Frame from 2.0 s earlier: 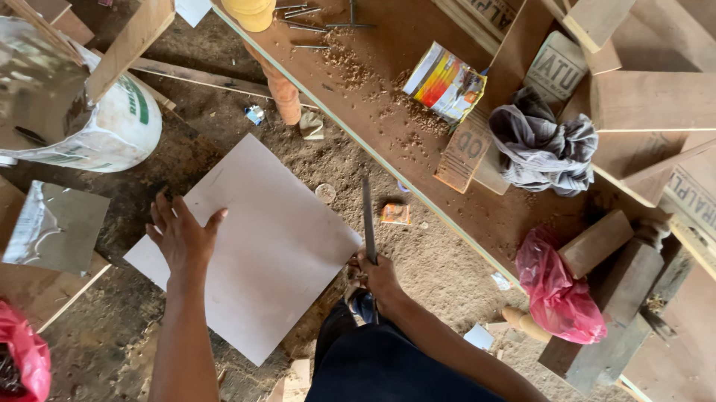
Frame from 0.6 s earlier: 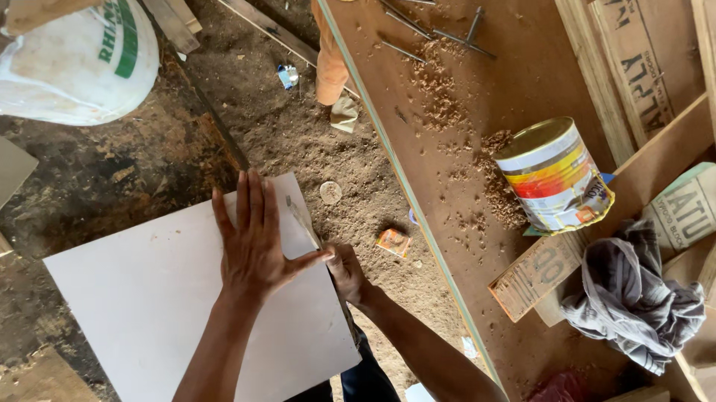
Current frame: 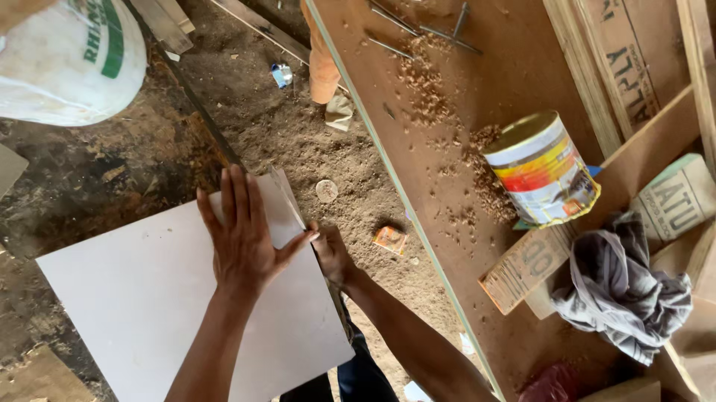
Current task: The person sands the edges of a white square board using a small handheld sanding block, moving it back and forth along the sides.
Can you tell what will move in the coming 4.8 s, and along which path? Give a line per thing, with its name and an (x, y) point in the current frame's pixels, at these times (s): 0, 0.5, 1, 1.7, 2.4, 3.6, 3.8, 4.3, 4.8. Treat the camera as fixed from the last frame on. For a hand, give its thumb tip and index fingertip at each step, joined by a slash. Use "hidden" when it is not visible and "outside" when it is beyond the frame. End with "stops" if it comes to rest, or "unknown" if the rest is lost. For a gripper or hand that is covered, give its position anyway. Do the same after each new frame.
white square board: (196, 307) (192, 309) (192, 306) (189, 311) (194, 310) (189, 317) (184, 319) (187, 314) (203, 335)
long metal file: (296, 208) (297, 213) (291, 198) (284, 189) (289, 180) (327, 203) (378, 210) (428, 317) (441, 344)
left hand: (314, 237)/(248, 177) (307, 234)/(248, 174) (309, 213)/(249, 166) (300, 204)/(236, 167) (300, 205)/(239, 161) (288, 202)/(244, 165) (288, 215)/(265, 178) (301, 294)/(311, 274) (314, 316)/(297, 291)
right hand: (320, 236)/(305, 253) (308, 221)/(301, 247) (312, 215)/(300, 239) (305, 201)/(299, 229) (301, 194)/(292, 219) (334, 196)/(327, 217) (388, 220)/(376, 248) (439, 329)/(421, 355) (450, 356)/(428, 380)

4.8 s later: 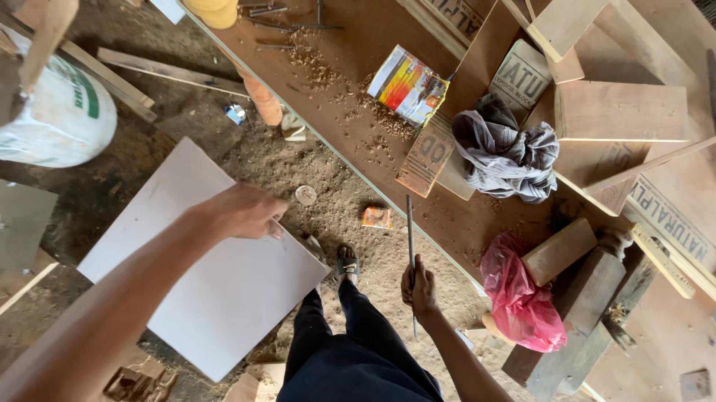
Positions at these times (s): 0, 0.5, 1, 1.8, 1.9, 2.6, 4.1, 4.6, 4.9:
white square board: (204, 262) (232, 270) (245, 277) (223, 268) (222, 268) (221, 266) (224, 271) (218, 280) (211, 263)
long metal file: (411, 251) (394, 243) (327, 209) (263, 184) (262, 183) (256, 179) (303, 227) (302, 230) (315, 220)
left hand: (283, 235)/(266, 223) (190, 197)/(186, 215) (221, 200)/(208, 190) (245, 181)/(243, 173) (245, 183)/(244, 174) (246, 183)/(245, 174) (250, 182)/(235, 179) (242, 176)/(230, 177) (228, 167)/(202, 153)
right hand: (421, 257)/(411, 284) (407, 244)/(398, 274) (334, 225)/(338, 230) (274, 205)/(284, 209) (273, 204)/(283, 209) (268, 200)/(280, 207) (314, 253)/(326, 255) (315, 250)/(324, 244) (333, 244)/(343, 249)

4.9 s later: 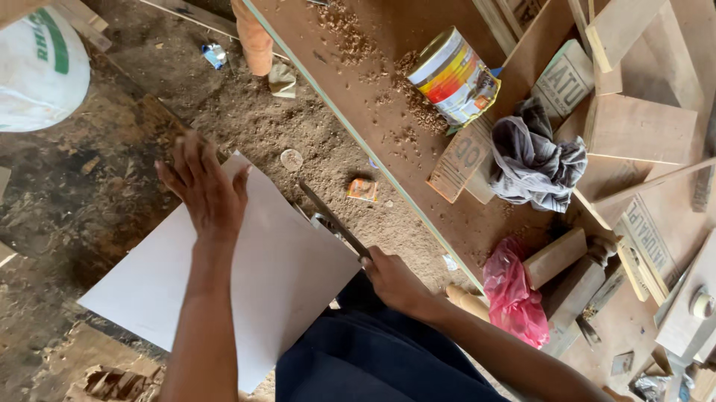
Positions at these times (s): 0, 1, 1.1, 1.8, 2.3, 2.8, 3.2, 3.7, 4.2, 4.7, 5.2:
white square board: (229, 277) (230, 268) (229, 266) (226, 273) (232, 288) (242, 264) (224, 257) (240, 260) (225, 262) (223, 253) (224, 263)
long metal file: (342, 230) (340, 244) (340, 243) (365, 243) (355, 236) (283, 199) (281, 195) (280, 188) (270, 181) (281, 177) (254, 163)
left hand: (250, 166)/(214, 143) (282, 213)/(243, 201) (282, 211)/(243, 199) (278, 211)/(239, 200) (276, 218)/(248, 206) (263, 185)/(218, 149) (290, 190)/(234, 142) (286, 192)/(216, 146) (287, 180)/(222, 145) (262, 174)/(210, 144) (279, 166)/(227, 147)
right hand: (363, 259)/(370, 263) (369, 283)/(379, 281) (372, 288)/(382, 286) (386, 275)/(393, 275) (380, 268)/(371, 272) (310, 207)/(321, 222) (310, 202)/(309, 224) (300, 193)/(299, 214) (295, 191)/(292, 206) (294, 180)/(295, 203) (277, 174)/(277, 197)

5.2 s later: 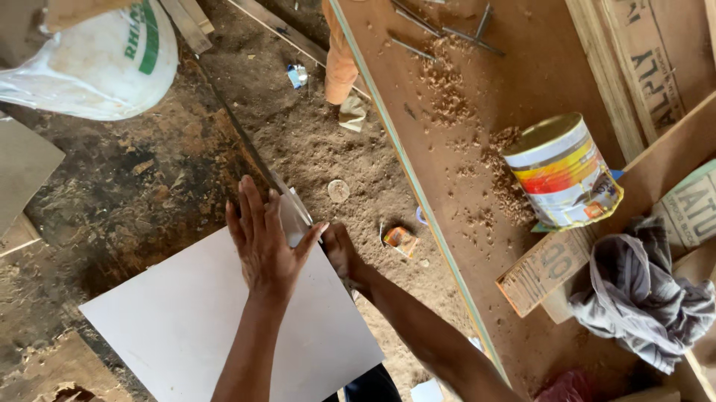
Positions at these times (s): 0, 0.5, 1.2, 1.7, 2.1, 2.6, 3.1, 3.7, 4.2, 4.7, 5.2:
white square board: (233, 329) (240, 333) (238, 335) (230, 337) (233, 333) (232, 332) (231, 327) (227, 336) (216, 322) (217, 315) (217, 315)
long metal file: (300, 208) (292, 194) (291, 189) (287, 180) (319, 185) (300, 197) (291, 206) (357, 255) (351, 298) stops
left hand: (325, 226)/(276, 194) (314, 222)/(269, 195) (310, 215)/(268, 193) (308, 210)/(272, 193) (292, 207)/(268, 190) (282, 206)/(276, 190) (281, 207)/(273, 191) (286, 217)/(269, 190) (288, 226)/(270, 195) stops
right hand: (320, 226)/(313, 248) (319, 218)/(313, 239) (315, 211)/(302, 229) (310, 206)/(308, 228) (326, 203)/(322, 226) (317, 208)/(311, 235) (306, 204)/(304, 227) (362, 279)/(359, 288) (367, 339)/(379, 340) (368, 362)/(379, 362) (369, 358)/(382, 354)

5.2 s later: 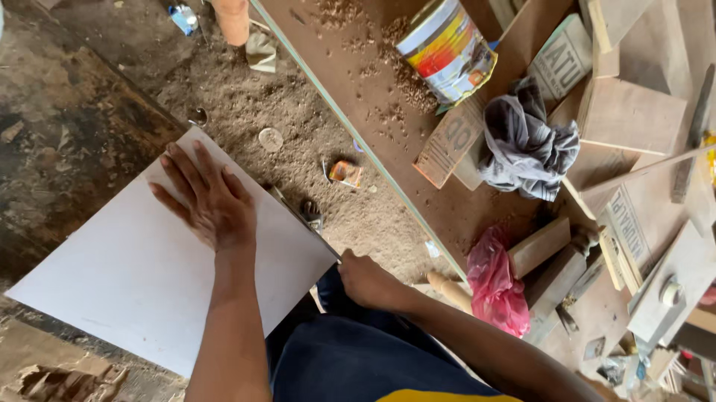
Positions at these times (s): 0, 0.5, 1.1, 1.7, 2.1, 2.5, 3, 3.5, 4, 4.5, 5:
white square board: (188, 266) (199, 271) (186, 272) (190, 270) (191, 277) (195, 275) (202, 280) (206, 284) (218, 294) (235, 303) (198, 285)
long metal file: (311, 230) (325, 240) (329, 250) (326, 245) (326, 248) (336, 256) (347, 247) (366, 241) (336, 210) (292, 130) (330, 204)
left hand: (228, 169)/(199, 146) (227, 175)/(198, 151) (225, 172)/(192, 146) (224, 170)/(194, 145) (224, 171)/(194, 147) (338, 282)/(291, 240) (335, 280)/(296, 240) (285, 227)/(226, 206) (282, 196)/(212, 165) (348, 281)/(299, 258) (287, 337)/(267, 299)
right hand: (340, 269)/(351, 266) (344, 273)/(355, 282) (359, 290)/(370, 295) (343, 276)/(355, 282) (345, 274)/(356, 277) (354, 284)/(366, 287) (361, 272)/(368, 276) (374, 264)/(380, 277) (337, 238)/(345, 244) (291, 170)/(292, 172) (332, 235)/(325, 232)

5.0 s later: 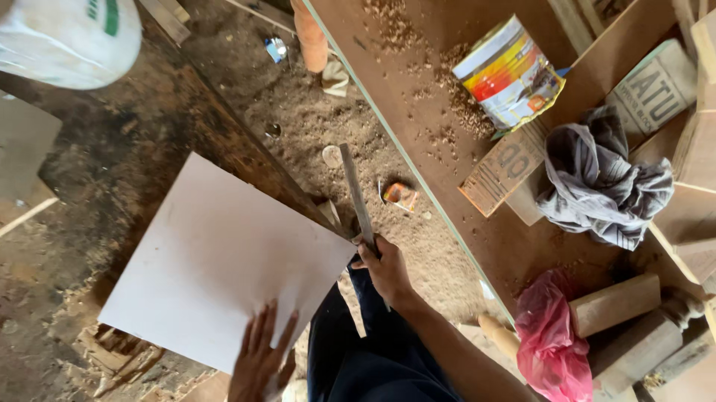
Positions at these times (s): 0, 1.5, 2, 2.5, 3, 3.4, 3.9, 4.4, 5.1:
white square board: (224, 270) (211, 246) (205, 259) (212, 246) (212, 234) (211, 239) (206, 244) (201, 236) (198, 231)
long metal file: (361, 212) (336, 240) (325, 245) (338, 239) (356, 256) (354, 260) (347, 263) (335, 256) (336, 254)
left hand: (299, 340)/(284, 297) (306, 245)/(276, 213) (313, 239)/(287, 206) (315, 238)/(288, 203) (316, 238)/(289, 203) (313, 238)/(286, 205) (315, 238)/(283, 203) (309, 223)/(237, 190) (330, 240)/(251, 201)
right hand: (359, 244)/(353, 240) (352, 274)/(359, 283) (345, 271)/(352, 267) (354, 267)/(365, 268) (365, 286)/(374, 287) (363, 295)/(374, 294) (360, 300)/(371, 299) (340, 288)/(351, 287) (346, 291)/(354, 288)

